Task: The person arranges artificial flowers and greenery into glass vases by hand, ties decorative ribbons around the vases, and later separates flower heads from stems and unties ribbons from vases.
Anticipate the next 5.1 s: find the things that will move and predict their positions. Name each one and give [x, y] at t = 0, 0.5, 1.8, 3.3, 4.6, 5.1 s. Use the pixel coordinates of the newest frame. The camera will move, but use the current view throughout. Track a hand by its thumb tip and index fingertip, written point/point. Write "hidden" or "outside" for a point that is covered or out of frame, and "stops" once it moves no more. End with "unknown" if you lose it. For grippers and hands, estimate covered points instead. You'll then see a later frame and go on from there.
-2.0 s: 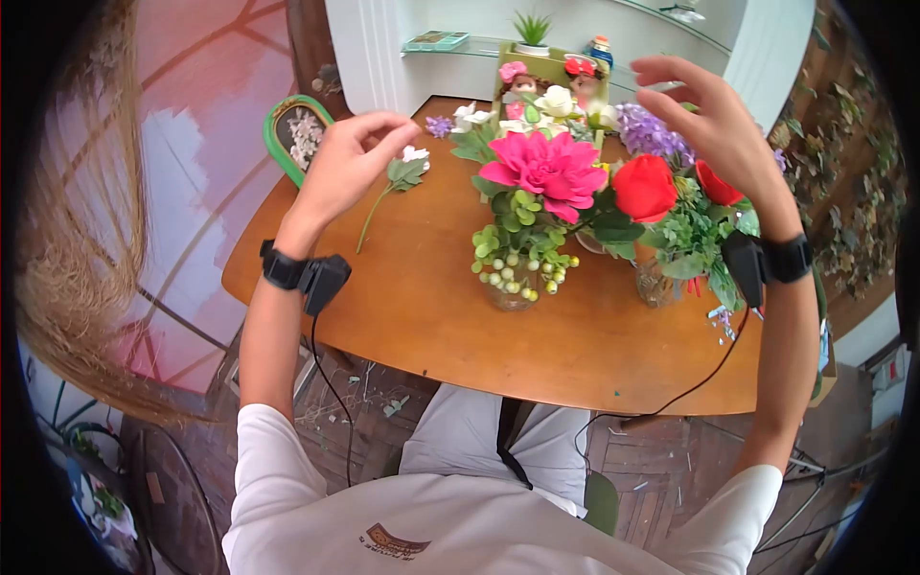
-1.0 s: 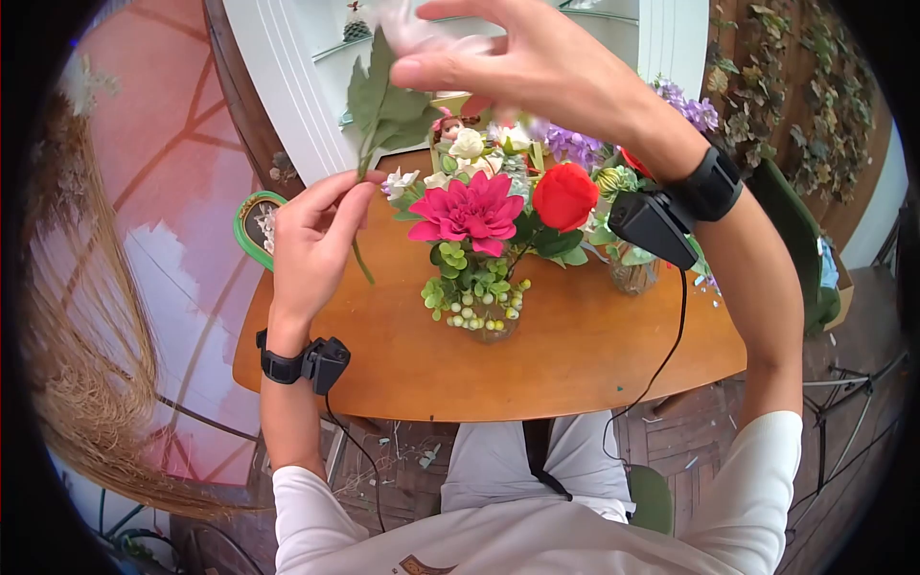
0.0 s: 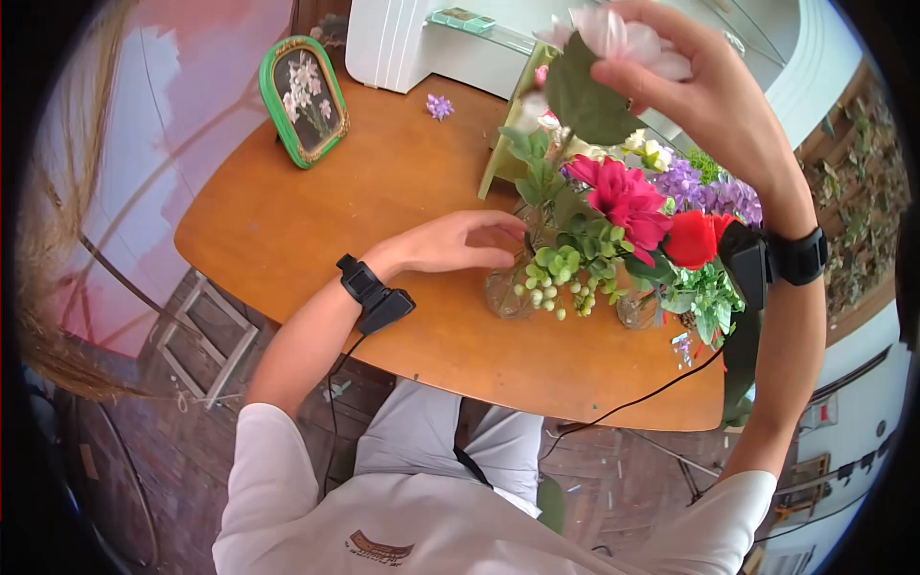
pale pink flower with leafy stem: [604, 72] [545, 127] [493, 93] [431, 50] [403, 53] [387, 52]
glass vase with magenta dahlia, red rose and berries: [553, 252] [562, 261] [507, 217] [448, 140] stops
left hand: [509, 255]/[518, 228] [514, 292]/[518, 239] [491, 262]/[492, 231] [451, 188]/[447, 168] [449, 181]/[426, 148] [439, 169]/[416, 142]
right hand: [595, 62]/[605, 28] [557, 143]/[561, 117] [547, 333]/[534, 332] [522, 97]/[563, 84] [550, 401]/[556, 398] [617, 536]/[624, 547]

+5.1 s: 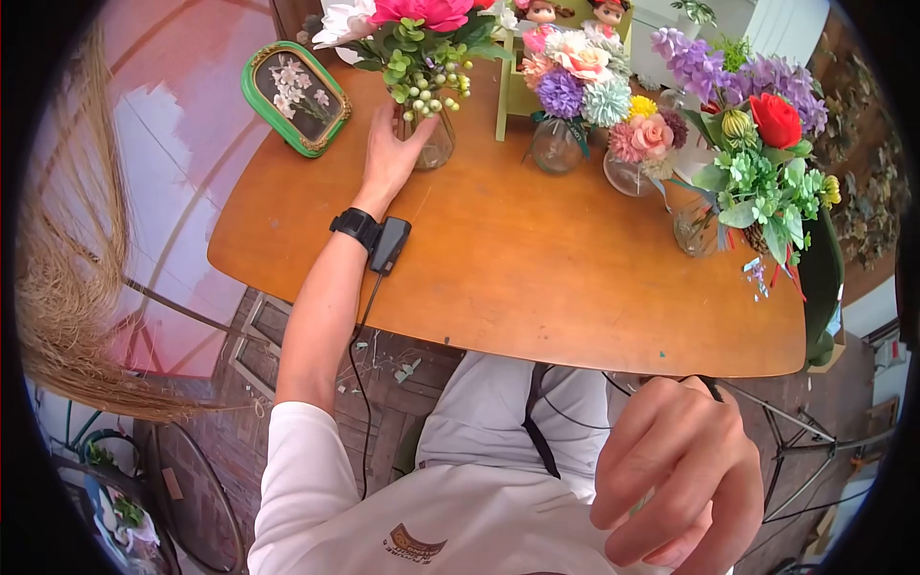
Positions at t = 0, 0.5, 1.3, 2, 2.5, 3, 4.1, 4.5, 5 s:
pale pink flower with leafy stem: [345, 24] [347, 26] [376, 28] [336, 30] hidden hidden hidden hidden hidden
glass vase with magenta dahlia, red rose and berries: [425, 86] [430, 86] [418, 73] [413, 82] [408, 74] [397, 78] [390, 68] [400, 77] [415, 89]
left hand: [435, 118]/[408, 100] [442, 123]/[404, 106] [439, 119]/[413, 99] [429, 130]/[404, 105] [421, 126]/[405, 108] [420, 128]/[394, 100] [389, 115]/[378, 105] [416, 124]/[397, 105] [417, 127]/[411, 119]
right hand: [640, 559]/[650, 573] [646, 550]/[672, 551] [570, 238]/[550, 226] [575, 229]/[560, 231] stops

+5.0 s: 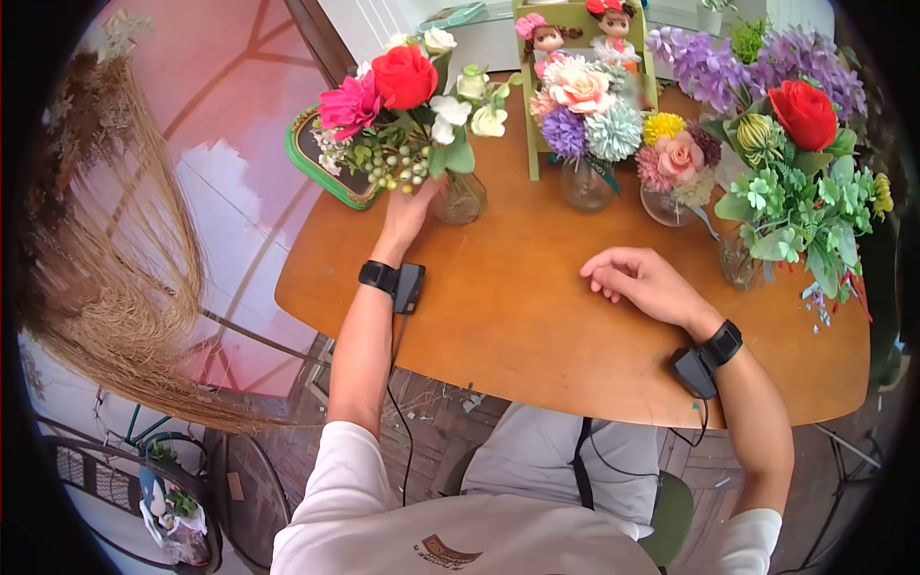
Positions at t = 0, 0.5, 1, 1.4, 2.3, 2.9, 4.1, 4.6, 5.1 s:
glass vase with magenta dahlia, red rose and berries: [428, 147] [435, 138] [441, 136] [410, 79] stops
glass vase with purple flowers, red rose and clover: [788, 180] [788, 180] [788, 180] [788, 180] [790, 180] [718, 204] [665, 220] [664, 228] [664, 228]
left hand: [443, 180]/[440, 170] [456, 167]/[430, 153] [455, 175]/[431, 156] [433, 174]/[420, 188] [490, 199]/[458, 218] [498, 205]/[466, 221] [484, 205]/[472, 216] [494, 203]/[469, 215] [496, 205]/[468, 217]
right hand: [598, 276]/[586, 281] [596, 274]/[585, 280] [597, 274]/[583, 278] [609, 278]/[598, 278] [747, 249]/[770, 221] [693, 299]/[695, 262] [681, 322]/[689, 279] [816, 214]/[807, 206] [820, 206]/[813, 198]

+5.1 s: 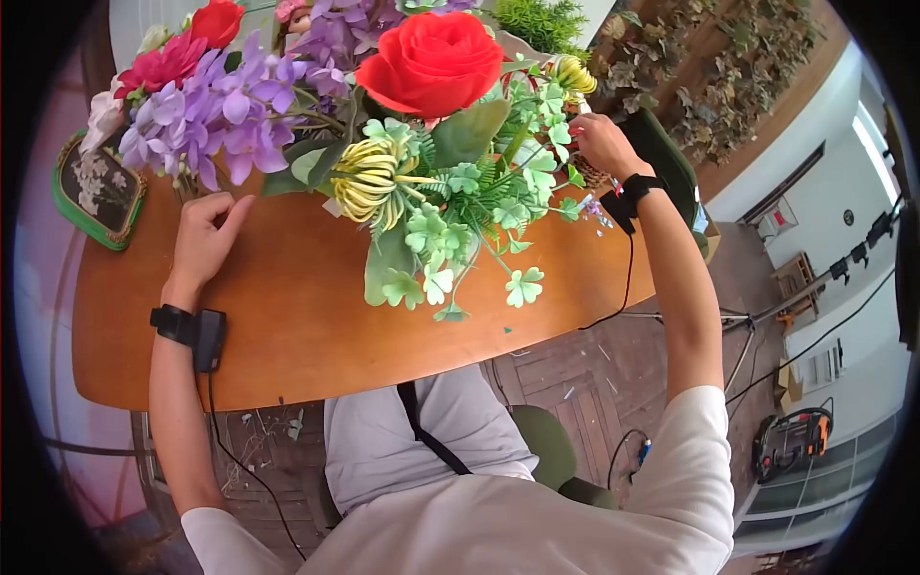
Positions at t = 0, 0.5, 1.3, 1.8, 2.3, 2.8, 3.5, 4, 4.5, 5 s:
glass vase with purple flowers, red rose and clover: [431, 165] [431, 165] [431, 165] [431, 165] [431, 165] [431, 165] [431, 165] [431, 165] [385, 186] [445, 167]
red printed ribbon: hidden hidden [571, 148] [572, 148] [594, 115] [598, 127] [579, 179] [578, 220] [586, 202] [560, 211]
left hand: [246, 198]/[220, 220] [243, 201]/[219, 223] [239, 200]/[217, 220] [233, 199]/[225, 218] [231, 201]/[223, 223] [233, 200]/[224, 225] [245, 196]/[243, 200] [353, 229]/[343, 187] [351, 264]/[347, 231] [401, 246]/[396, 206]
right hand: [581, 133]/[572, 128] [578, 140]/[571, 136] [588, 138]/[585, 137] [582, 142]/[582, 142] [616, 104]/[616, 105] [611, 61]/[606, 72] [457, 172]/[453, 156] [449, 164]/[448, 167] [457, 195]/[446, 176] [449, 206]/[445, 160]

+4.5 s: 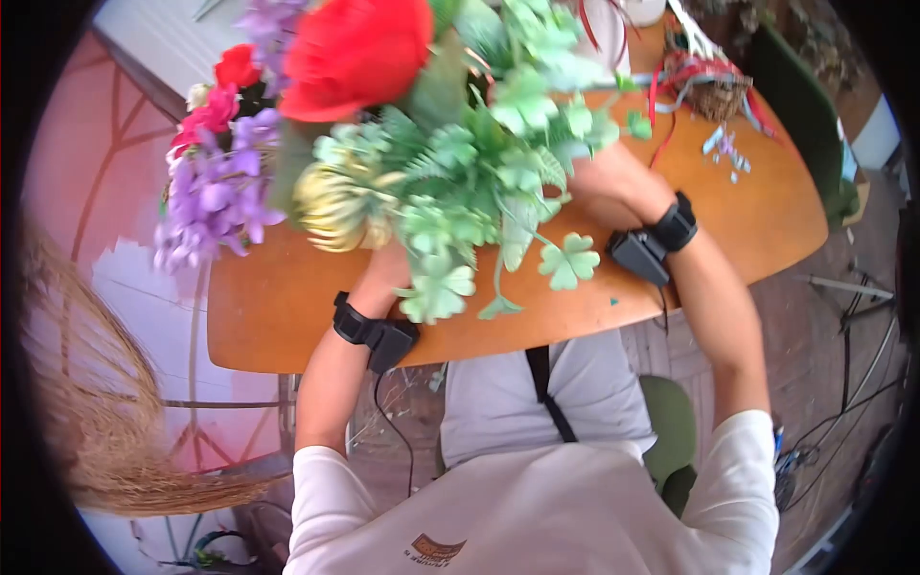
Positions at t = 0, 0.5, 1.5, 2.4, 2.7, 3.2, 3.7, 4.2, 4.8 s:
glass vase with purple flowers, red rose and clover: [438, 158] [433, 140] [427, 134] [399, 171] [416, 162] [429, 144] [426, 160] [421, 161] [422, 137]
red printed ribbon: [664, 144] [629, 158] [550, 193] [572, 200] [577, 202] [587, 193] [595, 202] [605, 199] [596, 191]
left hand: [452, 231]/[444, 199] [475, 215]/[466, 174] [472, 221]/[467, 177] [477, 205]/[483, 174] [450, 220]/[455, 181] [422, 173]/[407, 143] [397, 184]/[400, 153] [449, 195]/[449, 180] [426, 195]/[426, 175]
right hand: [530, 151]/[511, 133] [534, 162]/[524, 111] [525, 146]/[505, 120] [532, 184]/[519, 162] [528, 182]/[518, 151] [504, 138]/[500, 114] [500, 149]/[486, 99] [519, 158]/[499, 115] [518, 165]/[499, 120]

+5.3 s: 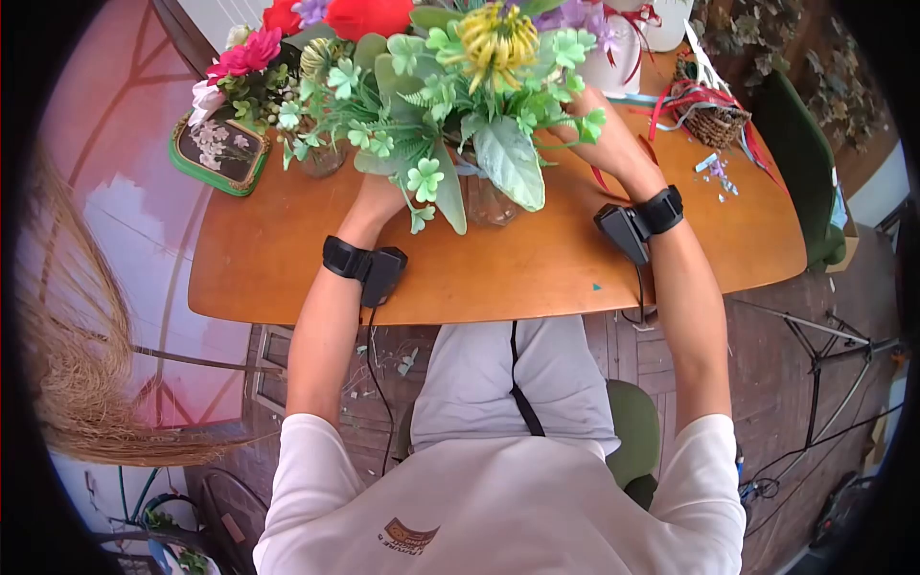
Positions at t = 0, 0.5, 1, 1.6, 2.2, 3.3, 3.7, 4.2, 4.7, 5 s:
red printed ribbon: [599, 177] [651, 159] [603, 180] [571, 155] [436, 203] [544, 216] [521, 198] [513, 197] [516, 213] [510, 223]
left hand: [427, 160]/[426, 140] [440, 145]/[432, 128] [410, 123]/[422, 129] [396, 140]/[386, 162] [436, 177]/[418, 203] [523, 206]/[520, 233] [526, 203]/[518, 225] [502, 189]/[478, 220] [508, 187]/[530, 205] [507, 188]/[517, 212]
right hand: [539, 106]/[524, 94] [509, 122]/[518, 124] [523, 106]/[528, 126] [540, 140]/[532, 149] [546, 127]/[533, 143] [546, 183]/[557, 180] [536, 257]/[521, 235] [532, 276]/[520, 245] [558, 239]/[565, 222] [533, 200]/[535, 189]

